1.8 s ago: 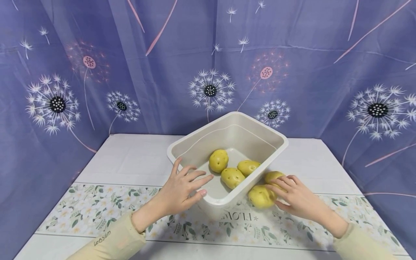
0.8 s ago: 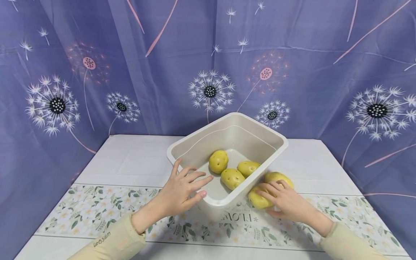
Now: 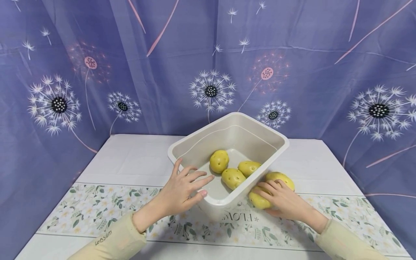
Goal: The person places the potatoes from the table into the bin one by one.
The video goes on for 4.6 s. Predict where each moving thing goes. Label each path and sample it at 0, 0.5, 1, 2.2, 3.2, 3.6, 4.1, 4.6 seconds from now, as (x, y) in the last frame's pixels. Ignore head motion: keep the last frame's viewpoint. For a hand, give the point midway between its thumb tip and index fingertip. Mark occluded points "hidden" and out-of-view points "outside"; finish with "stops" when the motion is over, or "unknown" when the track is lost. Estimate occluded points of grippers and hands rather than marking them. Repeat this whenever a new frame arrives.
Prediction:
yellow potato: (262, 197) (262, 197) (264, 199) (268, 196) (274, 188) (277, 183) (279, 179) (281, 174)
right hand: (260, 202) (259, 202) (261, 204) (268, 202) (274, 193) (275, 187) (278, 183) (280, 179)

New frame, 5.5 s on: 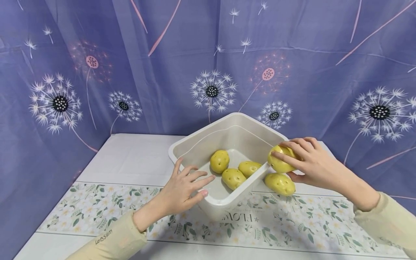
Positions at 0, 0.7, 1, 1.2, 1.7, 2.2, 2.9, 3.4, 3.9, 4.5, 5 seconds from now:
yellow potato: (283, 159) (275, 147) (269, 145) (267, 142) (264, 136) (258, 132) (252, 124) (248, 123) (245, 122) (243, 125) (240, 143)
right hand: (282, 163) (274, 151) (268, 148) (266, 145) (264, 140) (258, 135) (251, 128) (248, 126) (245, 126) stops

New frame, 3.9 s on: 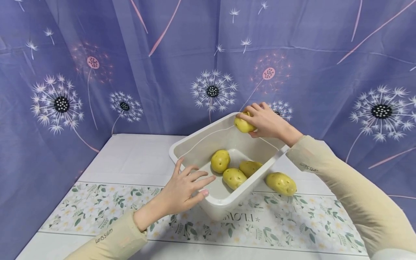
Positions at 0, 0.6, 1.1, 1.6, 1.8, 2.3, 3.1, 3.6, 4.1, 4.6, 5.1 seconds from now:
yellow potato: (246, 122) (243, 125) (240, 143) (247, 154) stops
right hand: (245, 126) (243, 128) (244, 126) (247, 128) (249, 130) (251, 133) (258, 136) (265, 144) (273, 151) (280, 159) (286, 165)

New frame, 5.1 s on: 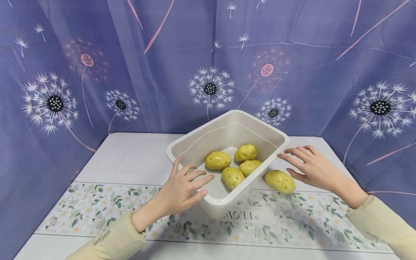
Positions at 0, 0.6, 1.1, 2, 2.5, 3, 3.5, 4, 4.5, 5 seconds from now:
yellow potato: (280, 181) (280, 181) (280, 181) (279, 181) (278, 181) (278, 182) (279, 182) (282, 181) (284, 179) (288, 178)
right hand: (285, 163) (290, 169) (284, 174) (280, 183) (278, 184) (278, 184) (279, 184) (282, 182) (286, 181) (290, 180)

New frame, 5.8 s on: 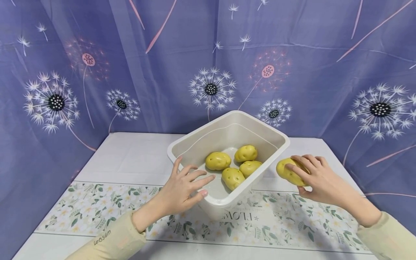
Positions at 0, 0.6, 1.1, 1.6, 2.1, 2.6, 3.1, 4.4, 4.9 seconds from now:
yellow potato: (293, 173) (297, 161) (296, 152) (287, 137) (278, 130) (264, 123) (257, 119) (247, 115) (243, 116)
right hand: (295, 175) (299, 165) (297, 157) (290, 143) (281, 135) (269, 128) (261, 123) (250, 118) (246, 118)

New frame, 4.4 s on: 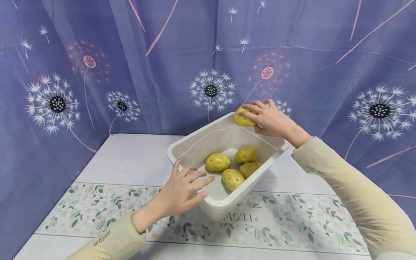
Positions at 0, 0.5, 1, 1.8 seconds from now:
yellow potato: (246, 116) (242, 117) (237, 131) (231, 149)

